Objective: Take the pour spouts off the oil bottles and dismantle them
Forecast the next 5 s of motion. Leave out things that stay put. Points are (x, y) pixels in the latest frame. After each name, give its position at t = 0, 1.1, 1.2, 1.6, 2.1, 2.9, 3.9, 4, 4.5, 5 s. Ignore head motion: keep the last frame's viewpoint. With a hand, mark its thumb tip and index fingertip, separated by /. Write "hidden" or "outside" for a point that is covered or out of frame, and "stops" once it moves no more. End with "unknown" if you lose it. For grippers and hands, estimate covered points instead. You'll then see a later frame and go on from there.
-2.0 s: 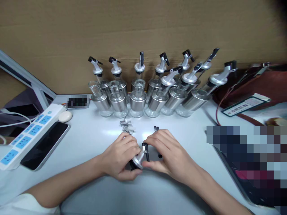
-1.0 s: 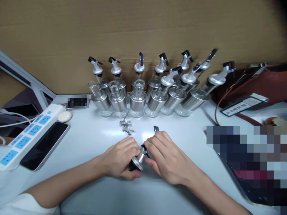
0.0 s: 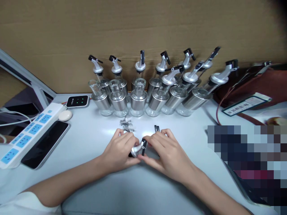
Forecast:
silver spout body: (137, 150) (136, 159) stops
black spout lever: (144, 147) (167, 126) (166, 132) (162, 129) (161, 132) (160, 132) hidden hidden hidden hidden
left hand: (139, 150)/(136, 147) (138, 157)/(138, 158) (138, 157)/(138, 158) (139, 156)/(138, 157) (139, 157)/(138, 158) stops
right hand: (140, 151)/(144, 144) (172, 124)/(167, 126) (170, 127)/(165, 131) (169, 134)/(161, 129) (162, 138)/(160, 134) (160, 135)/(155, 132) (160, 137)/(156, 134) (161, 137)/(156, 134) (162, 134)/(157, 133) (160, 133)/(156, 134)

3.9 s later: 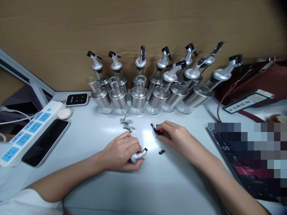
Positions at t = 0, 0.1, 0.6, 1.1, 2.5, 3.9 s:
silver spout body: (138, 156) (138, 156) (138, 157) (137, 157) (136, 155) (139, 147)
left hand: (141, 155)/(139, 156) (141, 155)/(139, 155) (141, 156)/(139, 155) (141, 156)/(139, 156) (142, 156)/(138, 151) (140, 148)/(142, 146)
right hand: (160, 135)/(156, 132) (161, 135)/(157, 131) (162, 131)/(158, 131) (160, 131)/(156, 132) (161, 127)/(161, 125) (148, 144)/(145, 148)

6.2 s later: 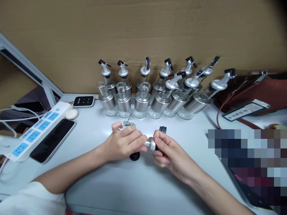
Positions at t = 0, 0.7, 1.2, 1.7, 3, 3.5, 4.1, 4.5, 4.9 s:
silver spout body: (149, 144) (152, 151) (149, 156) (126, 119) hidden hidden hidden hidden hidden
black rubber stopper: (157, 146) (159, 154) (157, 161) (143, 150) (133, 151) stops
glass oil bottle with steel sleeve: (160, 103) (160, 103) (160, 103) (160, 103) (160, 103) (170, 117) (174, 132) (187, 104) (163, 102)
silver spout body: (173, 82) (173, 82) (173, 82) (173, 82) (173, 82) (167, 110) (149, 141) hidden (139, 139)
black spout lever: (181, 74) (181, 74) (181, 74) (181, 74) (181, 74) (167, 104) (155, 117) (146, 127) (139, 137)
black rubber stopper: hidden hidden hidden hidden hidden hidden (155, 138) (158, 155) hidden
left hand: (149, 149)/(144, 139) (152, 154)/(138, 147) (148, 154)/(133, 156) (122, 114)/(116, 122) (123, 136)/(125, 133) (144, 135)/(132, 137) (145, 143)/(130, 140) (132, 154)/(129, 147) (137, 137)/(134, 136)
right hand: (153, 135)/(158, 146) (159, 149)/(164, 153) (154, 162)/(169, 171) (149, 157)/(145, 160) (163, 117)/(172, 107) (159, 118)/(164, 105) (175, 128)/(166, 123) (165, 113)/(181, 99) (154, 104)/(165, 93)

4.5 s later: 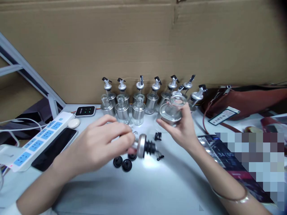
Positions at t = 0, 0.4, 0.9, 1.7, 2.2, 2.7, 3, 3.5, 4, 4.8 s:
glass oil bottle with steel sleeve: (172, 111) (156, 110) (154, 113) stops
silver spout body: (139, 145) (137, 141) (138, 140) (144, 148) (144, 178) (143, 147) (143, 141) (144, 138) (146, 135) (149, 144)
black spout lever: (143, 131) (137, 139) (136, 136) (148, 145) (174, 130) (162, 140) (163, 139) (163, 137) stops
small black spout tip: hidden hidden hidden hidden (151, 171) (148, 140) (144, 133) hidden hidden hidden
left hand: (132, 146)/(130, 144) (136, 141)/(133, 141) (139, 142)/(134, 140) (158, 168)/(155, 150) (148, 200)/(160, 170) (151, 162)/(153, 143) (148, 152)/(149, 135) (149, 146)/(145, 136) (149, 144)/(146, 138) (151, 151)/(136, 147)
right hand: (157, 119)/(168, 107) (149, 112)/(157, 103) (154, 119)/(162, 102) (147, 152)/(143, 140) (180, 123)/(168, 130) (165, 128)/(165, 133) (163, 137)/(163, 142) (150, 139)/(144, 142) (149, 135)/(145, 141) (148, 142)/(157, 147)

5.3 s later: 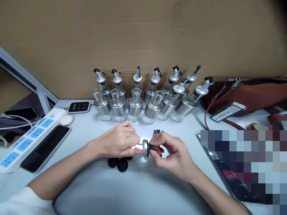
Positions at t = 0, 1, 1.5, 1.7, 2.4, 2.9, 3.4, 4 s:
silver spout body: (143, 148) (146, 146) (140, 147) (137, 150) (129, 135) (137, 145) (147, 145) (142, 150)
black rubber stopper: (152, 148) (153, 147) (147, 148) (144, 152) (133, 169) (130, 167) stops
left hand: (144, 151)/(128, 149) (147, 147)/(131, 151) (139, 144)/(121, 151) (138, 148)/(119, 153) (131, 139)/(122, 141) (134, 147)/(131, 147) (144, 146)/(138, 150) (139, 149)/(136, 151)
right hand: (149, 152)/(158, 153) (152, 150)/(155, 151) (147, 152)/(151, 156) (145, 156)/(139, 159) (133, 177)/(132, 169) (137, 150)/(137, 141) (147, 147)/(143, 143) (144, 146)/(145, 153)

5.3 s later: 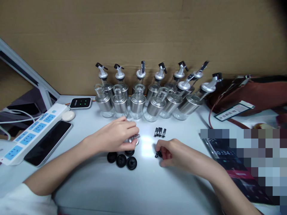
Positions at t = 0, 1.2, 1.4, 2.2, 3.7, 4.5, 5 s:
silver spout body: (135, 139) (122, 118) (122, 120) hidden hidden hidden hidden
glass oil bottle with steel sleeve: (171, 104) (171, 104) (171, 104) (171, 104) (170, 115) (170, 109) (178, 111)
silver pour spout with black lever: (185, 84) (185, 84) (185, 84) (185, 84) (160, 110) (159, 107) (136, 93)
left hand: (137, 137)/(131, 140) (118, 115)/(113, 124) (119, 119)/(110, 131) (158, 114)/(167, 95) (160, 110)/(143, 124) (156, 115)/(146, 110) (132, 92)/(122, 104)
right hand: (165, 161)/(158, 156) (150, 143)/(146, 138) (149, 143)/(145, 138) (172, 111)/(185, 95) (158, 117)/(156, 102) (158, 111)/(161, 88) (179, 101)/(187, 90)

